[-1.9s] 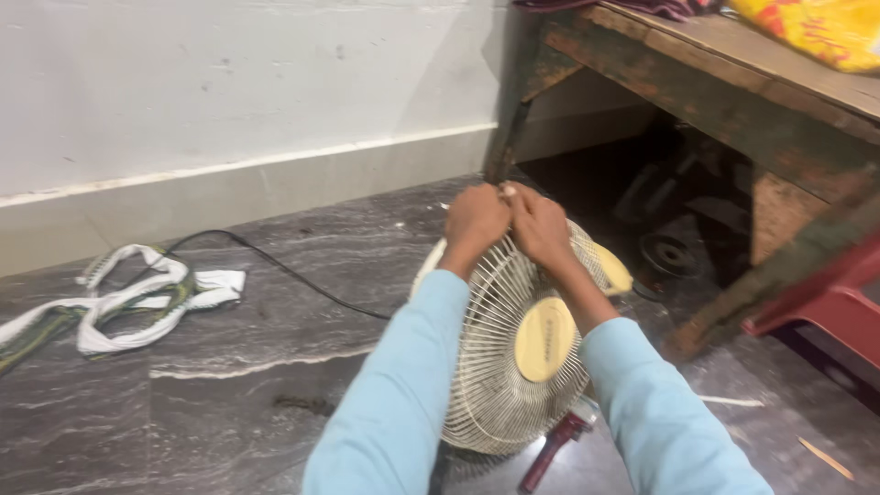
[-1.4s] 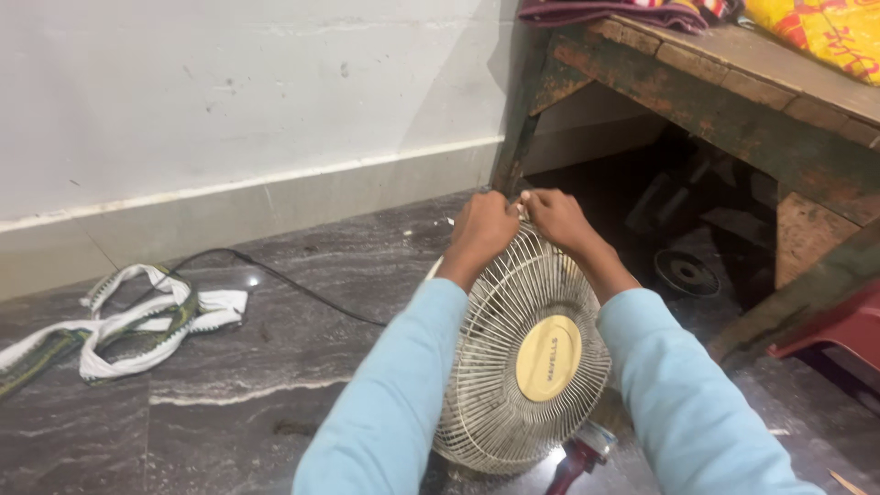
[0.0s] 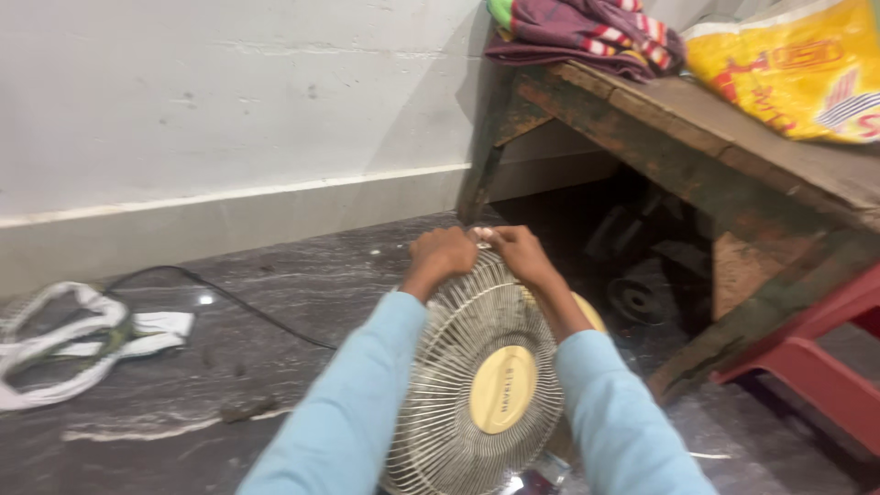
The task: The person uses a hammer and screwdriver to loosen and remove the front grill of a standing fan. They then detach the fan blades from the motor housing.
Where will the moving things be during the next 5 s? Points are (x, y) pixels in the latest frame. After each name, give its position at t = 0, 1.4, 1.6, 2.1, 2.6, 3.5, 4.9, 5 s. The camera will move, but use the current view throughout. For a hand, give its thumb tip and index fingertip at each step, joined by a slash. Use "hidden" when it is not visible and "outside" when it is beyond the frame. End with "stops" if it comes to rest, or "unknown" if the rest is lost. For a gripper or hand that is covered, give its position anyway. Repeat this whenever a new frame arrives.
left hand: (475, 226)/(459, 247) (472, 220)/(451, 238) (473, 224)/(454, 242) (469, 220)/(454, 231) (484, 231)/(445, 237) (474, 224)/(460, 238) (465, 221)/(447, 232) (464, 218)/(448, 234)
right hand: (487, 234)/(487, 234) (480, 230)/(482, 241) (487, 232)/(491, 236) (510, 258)/(502, 247) (509, 256)/(498, 247) (458, 262)/(501, 249) stops

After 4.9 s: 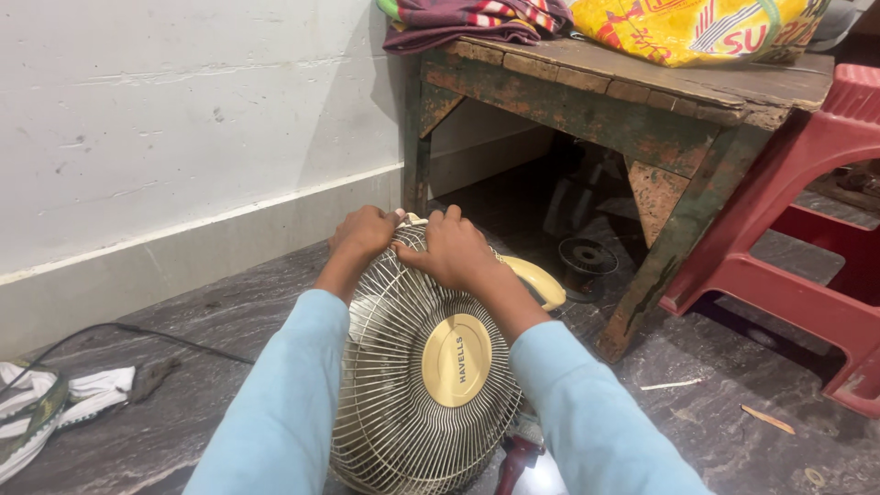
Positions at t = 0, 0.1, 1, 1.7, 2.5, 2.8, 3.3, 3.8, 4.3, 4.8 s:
cream and white table fan: (429, 351) (428, 352) (429, 348) (449, 335) (432, 359) (435, 360) (436, 356) (436, 348) (438, 328) (432, 318)
left hand: (401, 212)/(388, 229) (400, 210)/(389, 230) (401, 208)/(383, 231) (408, 212)/(391, 234) (409, 218)/(392, 244) (410, 218)/(392, 243) (412, 213)/(396, 231) (409, 210)/(396, 231) (409, 229)/(406, 202) (424, 235)/(395, 228)
right hand: (396, 252)/(441, 230) (396, 251)/(441, 228) (399, 256)/(399, 233) (427, 212)/(430, 220) (421, 221)/(427, 238) (422, 222)/(431, 232) (456, 199)/(454, 204) (427, 271)/(477, 263) (426, 248)/(442, 220) (442, 269)/(457, 225)

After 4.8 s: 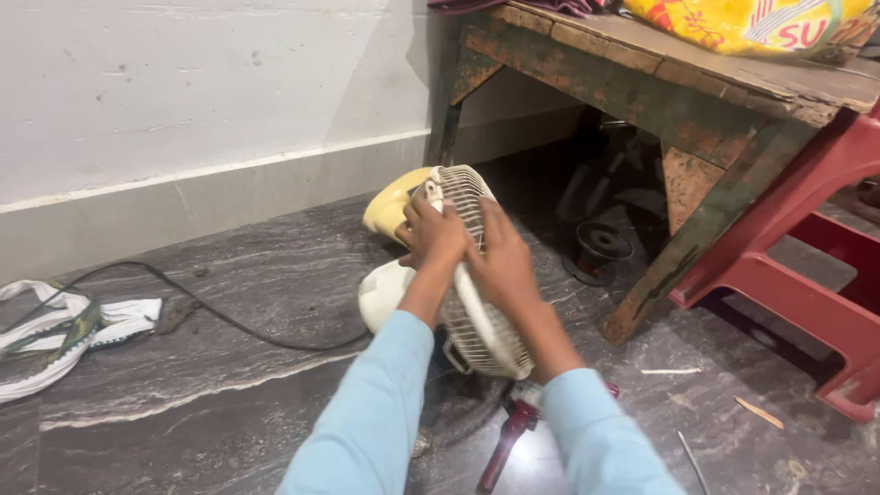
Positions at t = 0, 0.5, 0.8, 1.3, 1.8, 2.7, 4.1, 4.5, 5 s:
cream and white table fan: (451, 282) (443, 260) (435, 255) (434, 249) (435, 259) (447, 258) (434, 246) stops
red-handled screwdriver: (613, 391) hidden hidden hidden hidden hidden (549, 215) (514, 200) (506, 206)
left hand: (451, 202)/(422, 192) (449, 196)/(419, 187) (446, 197)/(414, 185) (458, 201)/(424, 193) (461, 229)/(449, 212) (474, 238)/(463, 196) (461, 209)/(445, 182) (460, 213)/(444, 182) (478, 219)/(446, 179)
right hand: (467, 235)/(486, 194) (472, 208)/(489, 188) (472, 197)/(485, 184) (491, 195)/(494, 185) (519, 224)/(518, 205) (552, 228)/(576, 206) (529, 231)/(542, 227) (495, 216)/(505, 219) (502, 214)/(503, 228)

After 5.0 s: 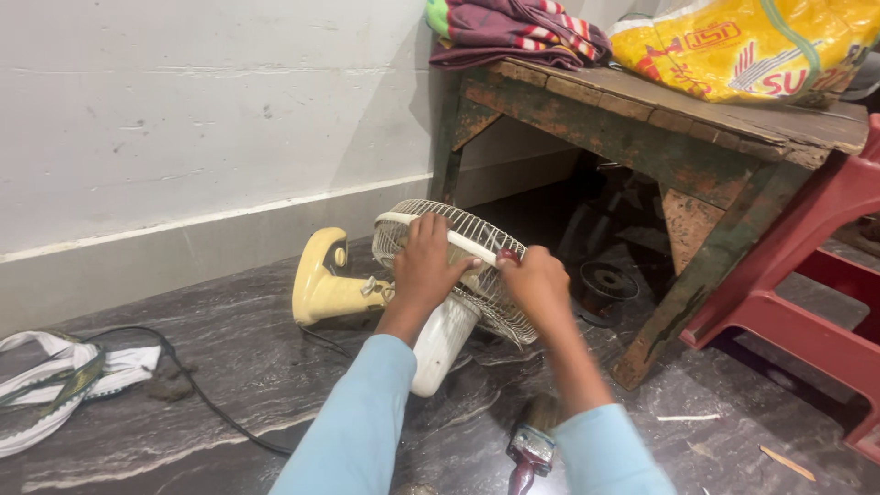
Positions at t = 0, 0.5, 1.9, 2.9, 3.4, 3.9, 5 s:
red-handled screwdriver: (506, 258) (504, 273) (530, 268) (494, 241) (498, 259) (500, 250) (494, 263)
left hand: (480, 264)/(447, 226) (477, 260)/(441, 221) (467, 263)/(448, 224) (455, 259)/(426, 218) (456, 250)/(428, 222) (439, 243)/(423, 227) (402, 217)/(413, 236)
right hand: (504, 259)/(505, 273) (503, 257)/(498, 274) (525, 266)/(538, 271) (503, 263)/(500, 239) (514, 257)/(501, 260) (512, 270)/(503, 235) (504, 276)/(492, 257)

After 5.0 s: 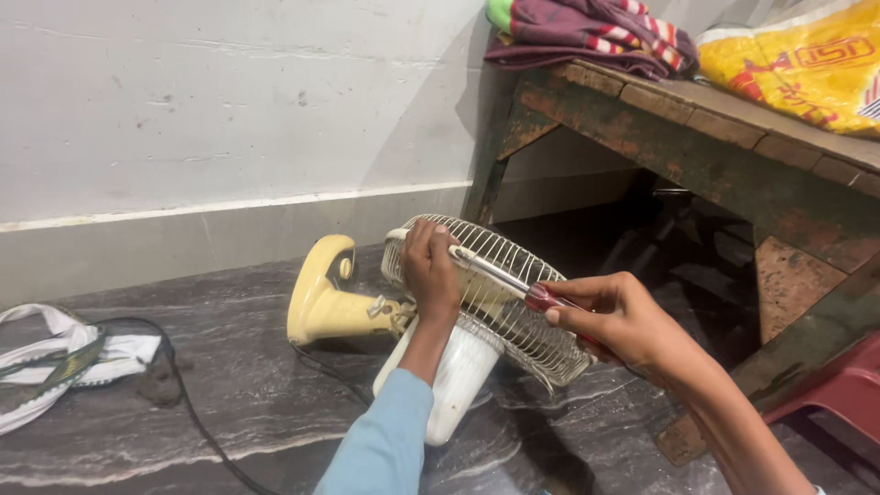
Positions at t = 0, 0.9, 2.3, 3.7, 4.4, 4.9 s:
red-handled screwdriver: (536, 296) hidden (587, 240) hidden (498, 183) (487, 161)
left hand: (437, 229)/(447, 251) (476, 232)/(460, 251) (416, 235)/(384, 243) (425, 239)/(393, 247) stops
right hand: (548, 314)/(535, 288) (569, 315)/(535, 295) (519, 302)/(511, 315) (522, 329)/(516, 297) (524, 333)/(514, 327) (517, 326)/(489, 333)

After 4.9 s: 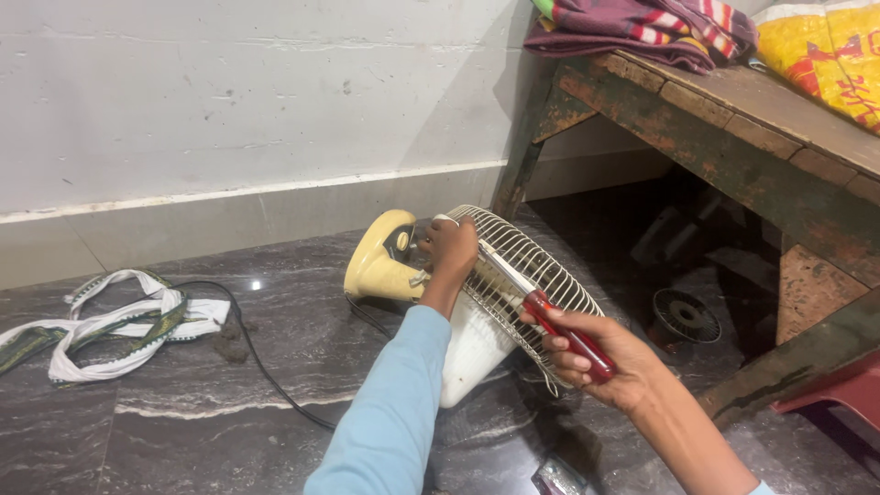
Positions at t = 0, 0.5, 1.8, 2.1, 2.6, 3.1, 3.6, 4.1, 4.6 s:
cream and white table fan: (476, 302) (477, 303) (479, 309) (484, 311) (490, 312) (496, 319) (501, 323) stops
red-handled screwdriver: (539, 305) (536, 297) (633, 387) outside stops
left hand: (468, 219)/(436, 225) (466, 220)/(436, 226) (469, 221)/(457, 198) (502, 246)/(507, 229) (504, 239)/(477, 225) (515, 236)/(472, 281) (527, 234)/(503, 271) (526, 238)/(504, 274) (514, 252)/(503, 281)
right hand: (548, 315)/(522, 318) (555, 325)/(544, 312) (605, 390)/(622, 388) (612, 417)/(631, 409) (543, 263)/(552, 251) (556, 274)/(563, 283) (561, 277)/(566, 291) (560, 282)/(577, 279) (566, 302)/(579, 284)

